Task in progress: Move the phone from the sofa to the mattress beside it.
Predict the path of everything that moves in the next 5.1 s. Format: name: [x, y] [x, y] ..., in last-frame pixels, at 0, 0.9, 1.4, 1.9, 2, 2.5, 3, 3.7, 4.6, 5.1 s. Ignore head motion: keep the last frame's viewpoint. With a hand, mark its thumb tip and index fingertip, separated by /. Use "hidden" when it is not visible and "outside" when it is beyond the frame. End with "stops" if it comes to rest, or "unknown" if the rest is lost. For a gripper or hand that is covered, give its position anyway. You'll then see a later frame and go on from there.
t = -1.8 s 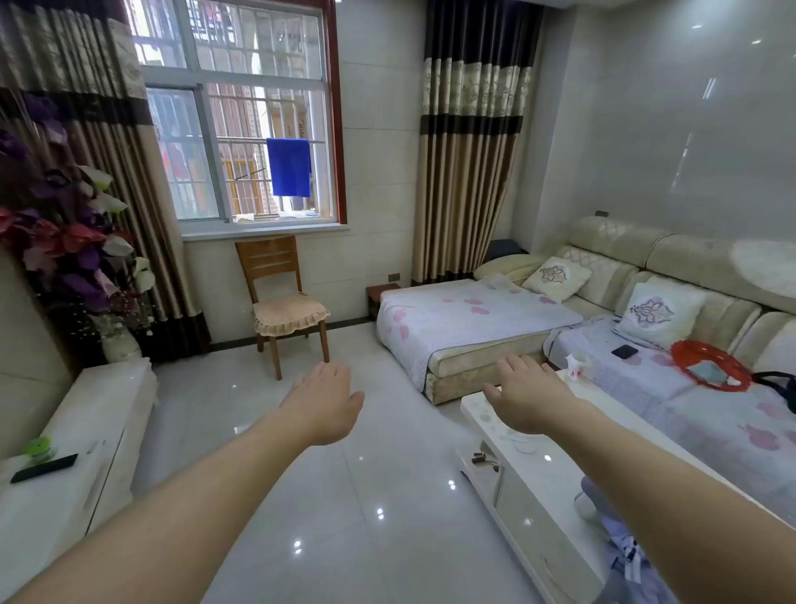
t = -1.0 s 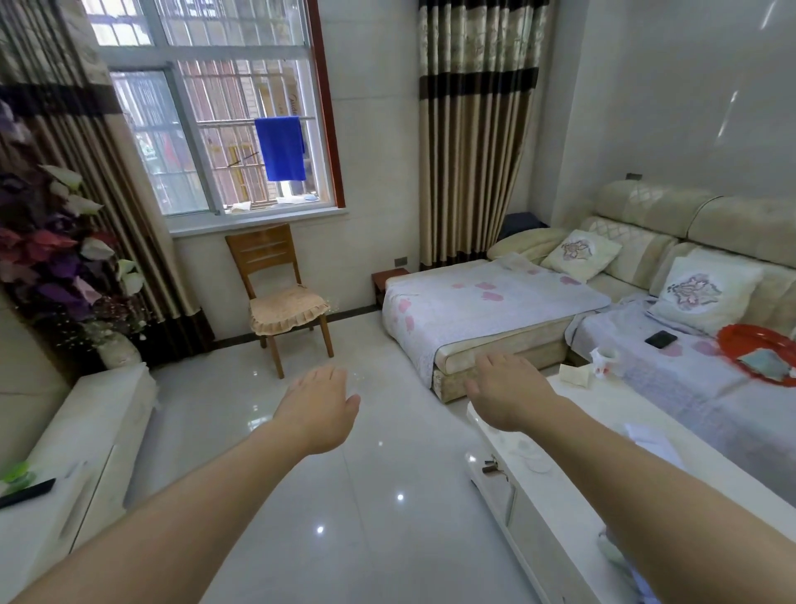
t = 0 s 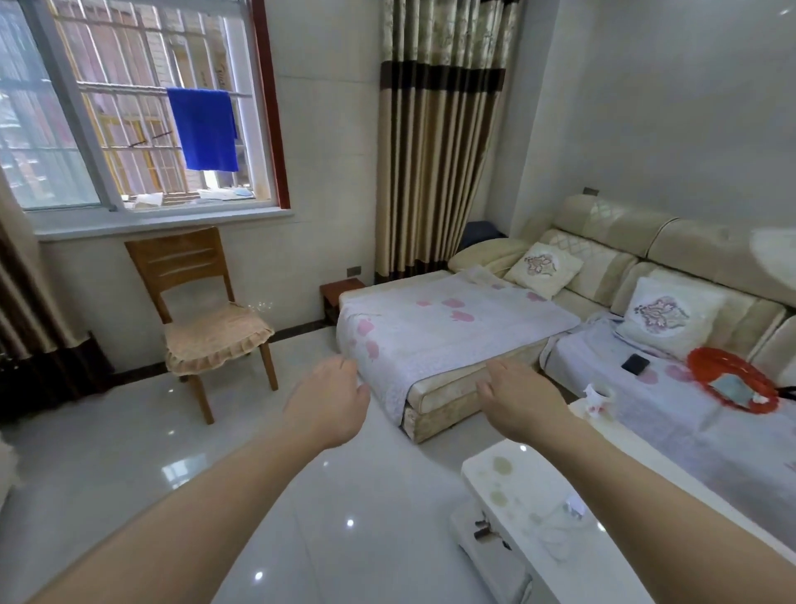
left hand: [362, 379]/[354, 382] [406, 269]/[402, 262] [434, 253]/[432, 248] [486, 244]/[488, 242] [499, 244]/[501, 242] [565, 240]/[565, 240] [612, 239]/[613, 239] [656, 280]/[655, 285] [633, 347]/[633, 353] [630, 359]/[632, 361]
right hand: [487, 378]/[498, 393] [478, 272]/[484, 279] [482, 256]/[491, 260] [525, 254]/[532, 261] [539, 255]/[545, 262] [602, 249]/[611, 255] [644, 250]/[650, 257] [680, 296]/[680, 305] [661, 359]/[653, 364] [650, 367]/[646, 367]

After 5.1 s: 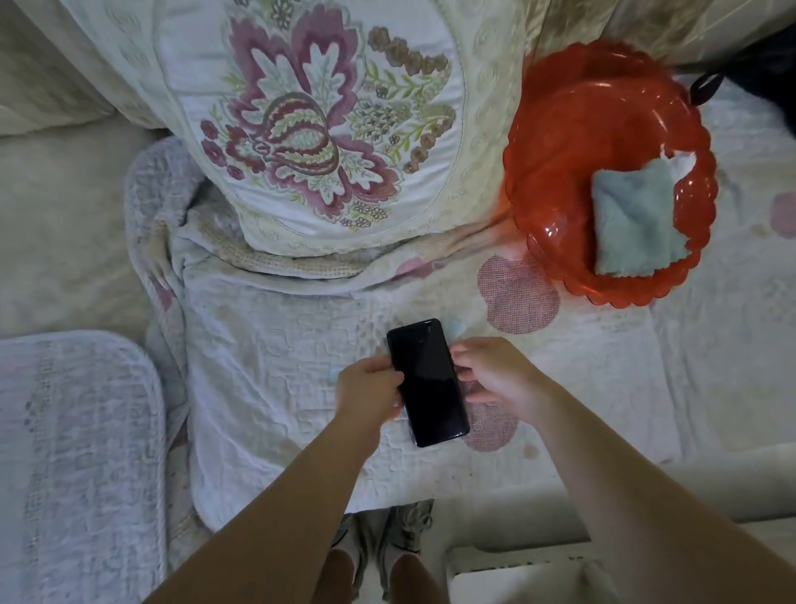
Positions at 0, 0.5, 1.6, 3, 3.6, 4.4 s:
black smartphone: [428, 382] [430, 384] [321, 523] hidden hidden hidden
left hand: [398, 381]/[399, 363] [398, 386]/[398, 362] [227, 497]/[237, 439] unknown
right hand: [458, 360]/[445, 354] [467, 369]/[446, 352] [432, 482]/[387, 431] unknown

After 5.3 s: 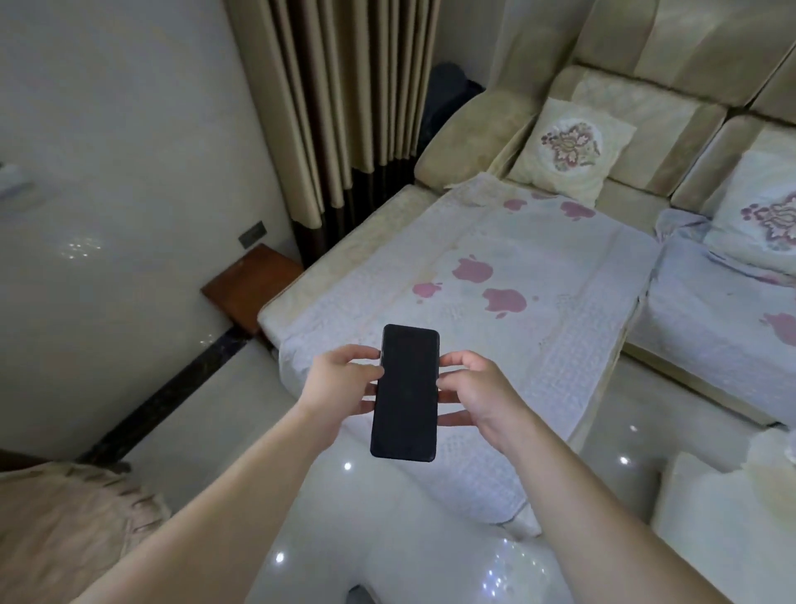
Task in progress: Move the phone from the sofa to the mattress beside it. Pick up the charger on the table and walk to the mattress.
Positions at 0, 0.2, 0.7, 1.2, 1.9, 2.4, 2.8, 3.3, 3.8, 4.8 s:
black smartphone: [405, 392] [362, 361] [339, 279] [354, 274] [367, 303] [368, 310] stops
left hand: [378, 374]/[381, 360] [337, 346]/[341, 333] [318, 274]/[322, 265] [339, 269]/[345, 262] [359, 297]/[366, 293] [362, 305]/[370, 299] [361, 306]/[367, 301] [365, 279]/[365, 276] [392, 197]/[391, 184] [418, 172]/[426, 145]
right hand: [444, 385]/[431, 367] [399, 357]/[388, 340] [366, 278]/[359, 267] [375, 277]/[373, 267] [381, 312]/[381, 305] [386, 316]/[380, 308] [383, 318]/[381, 308] [391, 294]/[401, 296] [425, 214]/[448, 212] [480, 200]/[513, 193]

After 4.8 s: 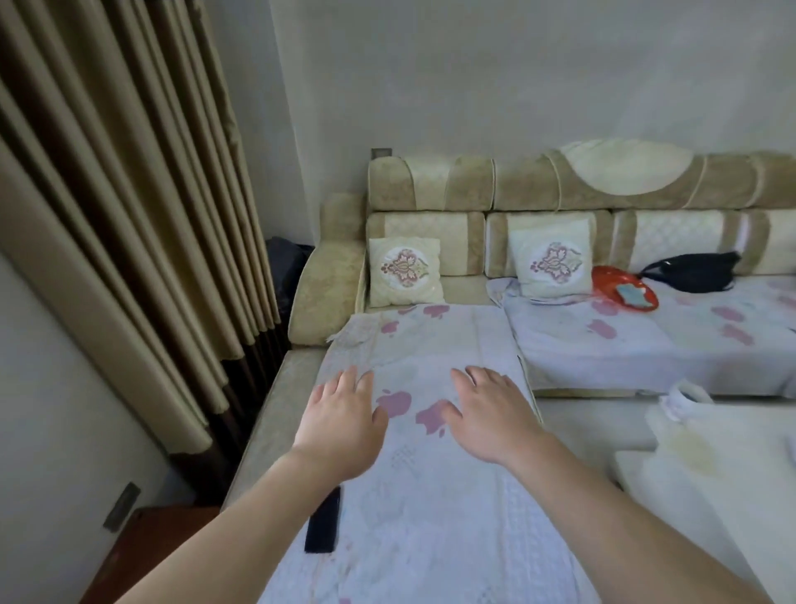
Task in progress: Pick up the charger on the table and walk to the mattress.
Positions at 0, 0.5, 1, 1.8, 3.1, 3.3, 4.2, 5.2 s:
left hand: [381, 402]/[367, 369] [426, 542]/[405, 493] outside/[547, 596] outside outside outside outside outside
right hand: [444, 399]/[455, 375] [505, 537]/[517, 496] outside/[680, 603] outside outside outside outside outside

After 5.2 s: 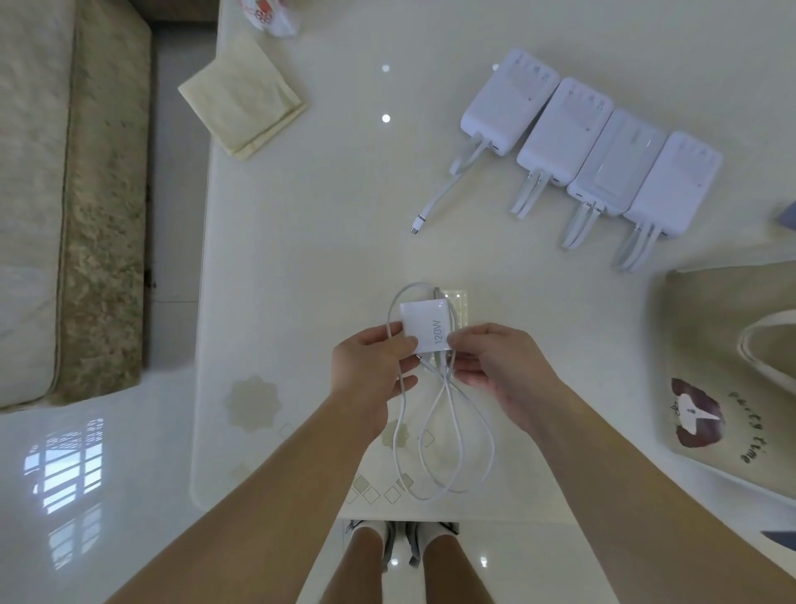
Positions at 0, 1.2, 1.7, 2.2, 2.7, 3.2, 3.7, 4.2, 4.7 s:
white charger with cable: [425, 326] [358, 310] outside hidden hidden hidden hidden hidden hidden
left hand: [415, 343]/[408, 329] [344, 368]/[323, 325] outside unknown
right hand: [449, 342]/[451, 342] [415, 345]/[395, 343] outside unknown

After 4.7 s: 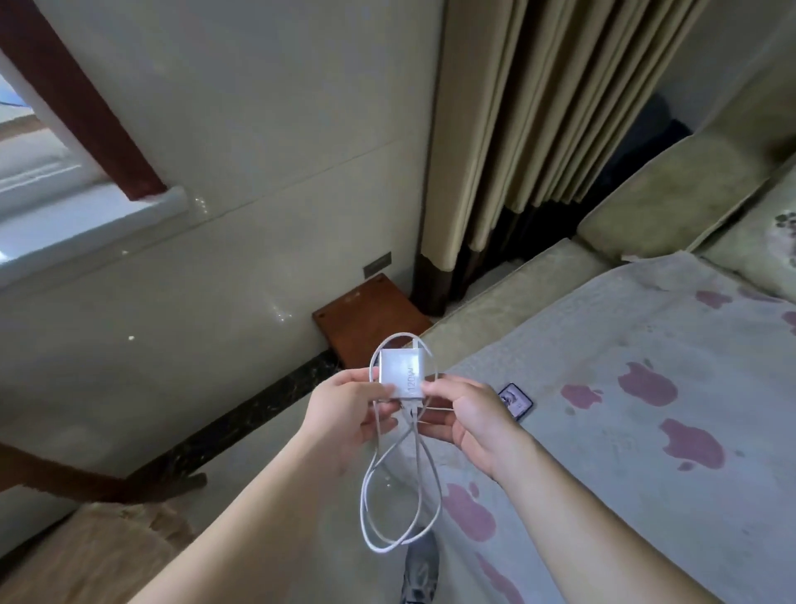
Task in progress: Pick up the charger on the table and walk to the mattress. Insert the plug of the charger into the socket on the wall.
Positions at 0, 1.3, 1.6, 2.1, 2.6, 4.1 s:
white charger with cable: [402, 374] [471, 339] [469, 347] [468, 349] [473, 343] [467, 318]
left hand: [393, 394]/[392, 376] [461, 343]/[464, 337] [460, 348]/[461, 343] [460, 350]/[460, 344] [472, 346]/[476, 332] [468, 320]/[462, 312]
right hand: [421, 390]/[411, 386] [471, 351]/[472, 347] [469, 358]/[467, 356] [471, 361]/[472, 361] [477, 350]/[478, 345] [471, 321]/[468, 315]

